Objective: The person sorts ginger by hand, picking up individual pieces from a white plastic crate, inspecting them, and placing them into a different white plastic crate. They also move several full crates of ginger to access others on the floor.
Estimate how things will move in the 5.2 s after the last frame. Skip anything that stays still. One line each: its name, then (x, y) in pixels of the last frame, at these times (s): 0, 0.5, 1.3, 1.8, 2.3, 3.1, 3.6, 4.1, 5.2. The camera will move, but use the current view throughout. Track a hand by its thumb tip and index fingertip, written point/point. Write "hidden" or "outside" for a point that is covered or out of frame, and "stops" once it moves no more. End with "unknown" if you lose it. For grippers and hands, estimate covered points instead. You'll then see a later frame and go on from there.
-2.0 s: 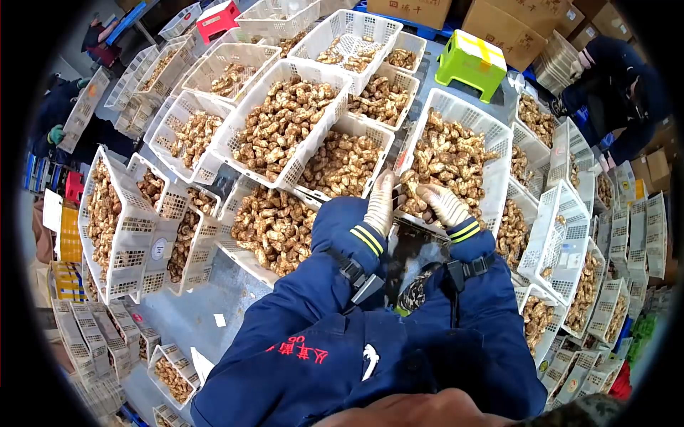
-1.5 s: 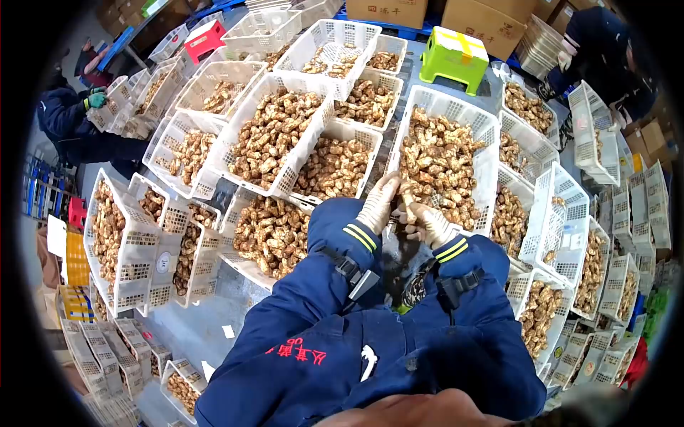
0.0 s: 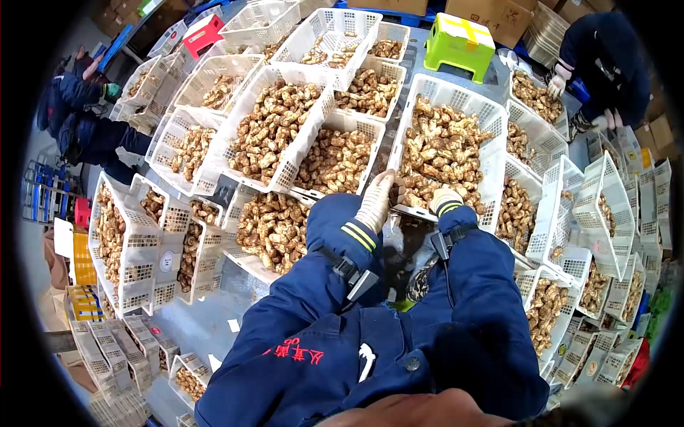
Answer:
long curved ginger piece: hidden hidden (413, 186) (417, 184) (298, 180) hidden hidden hidden hidden
thick tan ginger piece: hidden hidden hidden hidden hidden hidden (430, 204) (404, 194) (403, 192)
left hand: (391, 173)/(394, 171) (393, 174)/(395, 171) (393, 176)/(394, 171) (393, 170)/(397, 163) (273, 182)/(282, 181) (353, 172)/(357, 159) (427, 223)/(424, 192) (413, 202)/(403, 187) (411, 203)/(396, 181)
right hand: (432, 201)/(436, 198) (416, 206)/(425, 177) (414, 201)/(426, 182) (433, 175)/(424, 189) (451, 194)/(455, 186) (445, 185)/(446, 177) (449, 194)/(436, 191) (381, 331)/(382, 299) (382, 388)/(369, 368)

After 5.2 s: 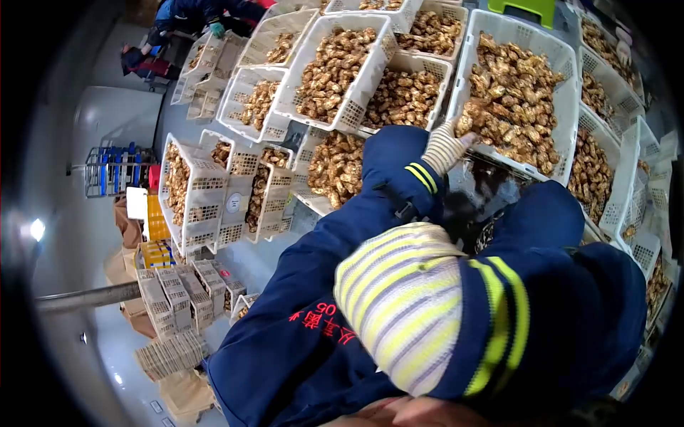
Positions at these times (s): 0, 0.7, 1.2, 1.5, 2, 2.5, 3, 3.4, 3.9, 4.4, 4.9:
thick tan ginger piece: (464, 124) (465, 124) (466, 123) (467, 124) (474, 129) (479, 143) (490, 129) (482, 128) (491, 128) (486, 130) (486, 133)
left hand: (472, 135)/(457, 113) (474, 137)/(458, 116) (472, 135)/(457, 114) (470, 137)/(458, 117) (477, 143)/(466, 124) (475, 159)/(476, 130) (471, 130)/(469, 112) (477, 137)/(473, 110) (477, 133)/(482, 122) (485, 144)/(480, 113) (484, 145)/(483, 119)
right hand: (390, 332)/(382, 305) (391, 329)/(380, 304) (420, 245)/(413, 214) (492, 164)/(494, 149) (504, 142)/(512, 128) (487, 132)/(496, 129) (495, 138)/(503, 111) (502, 136)/(508, 112) (505, 141)/(503, 115) (502, 134)/(503, 117) (512, 127)/(503, 120)

